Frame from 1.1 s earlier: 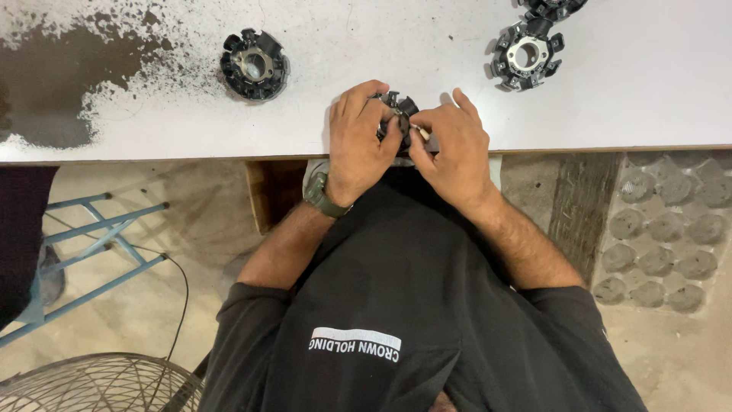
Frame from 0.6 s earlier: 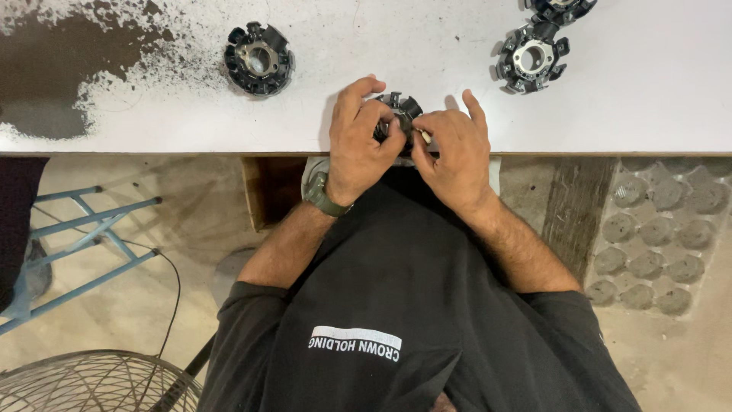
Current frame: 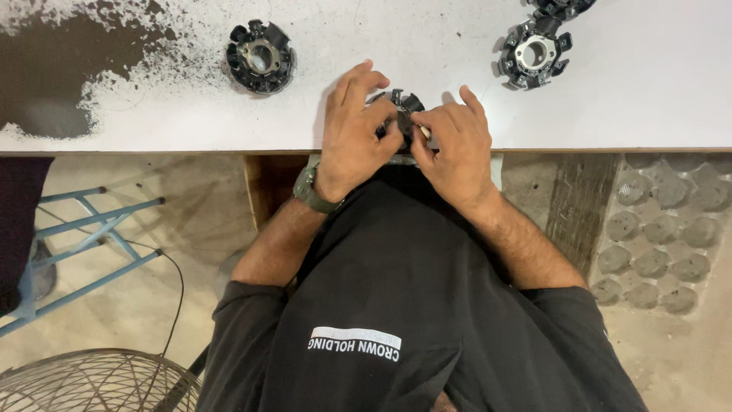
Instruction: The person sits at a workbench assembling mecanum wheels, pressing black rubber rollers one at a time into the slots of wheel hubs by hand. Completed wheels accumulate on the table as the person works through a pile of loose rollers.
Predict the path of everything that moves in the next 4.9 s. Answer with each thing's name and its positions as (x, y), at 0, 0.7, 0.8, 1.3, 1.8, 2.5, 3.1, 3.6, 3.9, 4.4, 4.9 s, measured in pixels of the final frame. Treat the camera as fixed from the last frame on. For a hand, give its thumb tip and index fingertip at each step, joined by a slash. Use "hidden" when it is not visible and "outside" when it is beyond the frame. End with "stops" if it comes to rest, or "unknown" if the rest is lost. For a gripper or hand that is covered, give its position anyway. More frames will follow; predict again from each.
black wheel hub with metal center: (396, 119) (395, 119) (394, 118) (393, 117) (394, 119) (398, 125) (398, 126) (436, 86) (470, 23) stops
black wheel hub with metal center: (260, 57) (260, 57) (260, 57) (260, 57) (260, 57) (260, 57) (260, 57) (260, 57) (268, 53) (383, 120) (383, 124)
small blade tool with pale handle: (422, 129) (425, 131) (422, 133) (425, 129) (429, 121) (428, 129) (417, 137) (458, 95) (466, 92) (434, 129) (414, 139)
left hand: (392, 123)/(391, 119) (393, 120)/(385, 122) (393, 120)/(384, 122) (385, 118)/(376, 109) (389, 113)/(383, 100) (388, 113)/(391, 101) (379, 127)/(381, 116) (352, 106)/(330, 74) (310, 80)/outside (396, 144)/(396, 103) (384, 128)/(380, 117)
right hand: (419, 129)/(418, 119) (420, 134)/(424, 123) (417, 133)/(420, 123) (423, 127)/(423, 118) (421, 119)/(426, 111) (418, 124)/(420, 115) (412, 135)/(410, 126) (449, 84)/(446, 80) (466, 97)/(472, 91) (435, 136)/(442, 126) (409, 134)/(408, 126)

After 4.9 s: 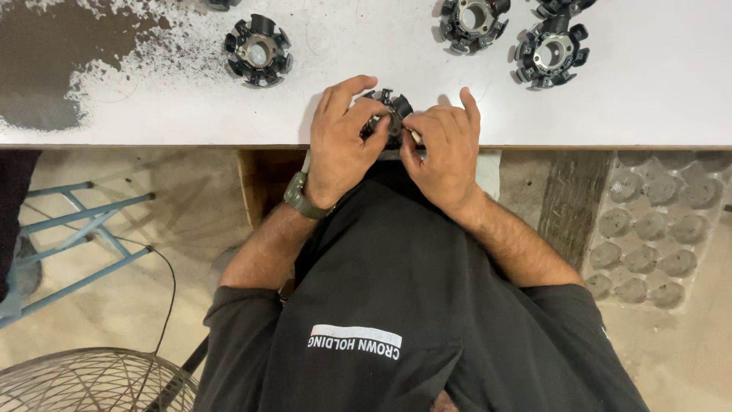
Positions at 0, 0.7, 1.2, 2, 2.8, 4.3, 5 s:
black wheel hub with metal center: (384, 119) (385, 118) (384, 120) (385, 120) (394, 123) (451, 74) (489, 21)
black wheel hub with metal center: (257, 51) (257, 51) (257, 51) (257, 51) (257, 51) (339, 94) (383, 126)
small blade tool with pale handle: (414, 135) (411, 130) (412, 131) (421, 123) (415, 131) (441, 116) (420, 135)
left hand: (384, 123)/(381, 112) (386, 122)/(379, 117) (385, 122)/(376, 118) (377, 107)/(378, 98) (381, 111)/(382, 97) (367, 125)/(332, 55) (366, 136)/(363, 120)
right hand: (409, 130)/(409, 121) (407, 128)/(409, 120) (409, 129)/(408, 120) (411, 121)/(415, 113) (406, 128)/(410, 121) (433, 107)/(434, 101) (413, 132)/(416, 124)

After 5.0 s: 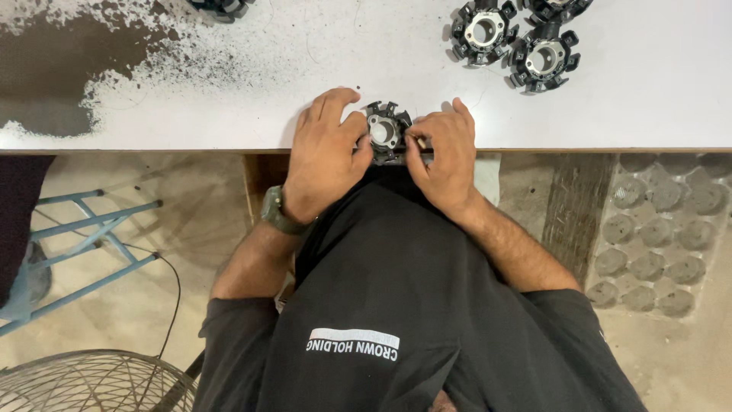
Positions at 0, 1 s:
left hand: (366, 141)/(363, 126) (387, 136)/(384, 129)

